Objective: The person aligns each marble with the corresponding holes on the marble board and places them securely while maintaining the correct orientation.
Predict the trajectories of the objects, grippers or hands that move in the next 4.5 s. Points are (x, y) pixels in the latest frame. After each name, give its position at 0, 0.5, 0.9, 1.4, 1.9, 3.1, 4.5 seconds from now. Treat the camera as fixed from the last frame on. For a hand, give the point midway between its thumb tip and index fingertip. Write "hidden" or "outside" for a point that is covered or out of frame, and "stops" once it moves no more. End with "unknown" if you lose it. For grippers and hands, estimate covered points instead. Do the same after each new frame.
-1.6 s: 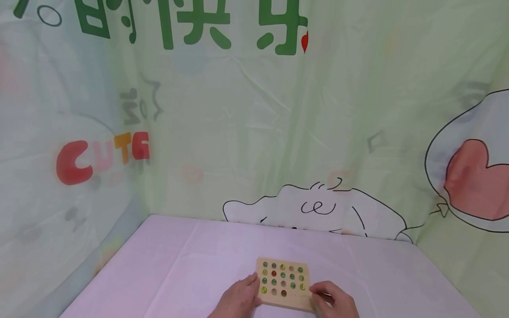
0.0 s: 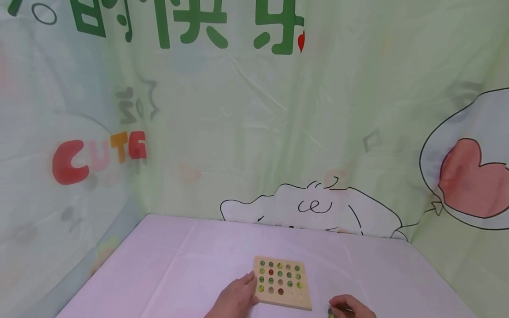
dark green glass marble: (331, 311) (330, 309) (330, 308) (329, 307) (327, 304) (301, 290) (291, 292)
right hand: (341, 308) (341, 308) (340, 307) (339, 306) (338, 302) (314, 289) (301, 288)

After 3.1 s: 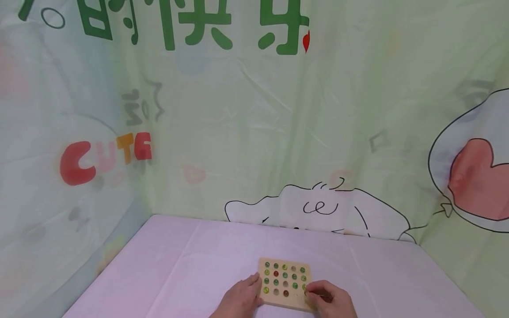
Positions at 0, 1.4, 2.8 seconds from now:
dark green glass marble: (307, 292) (296, 294) (296, 295)
right hand: (320, 292) (307, 290) (326, 292)

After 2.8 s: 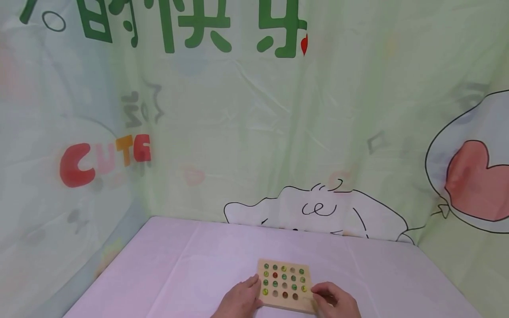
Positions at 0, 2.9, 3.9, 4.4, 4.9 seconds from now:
right hand: (325, 293) (341, 313) (326, 296) (319, 295) unknown

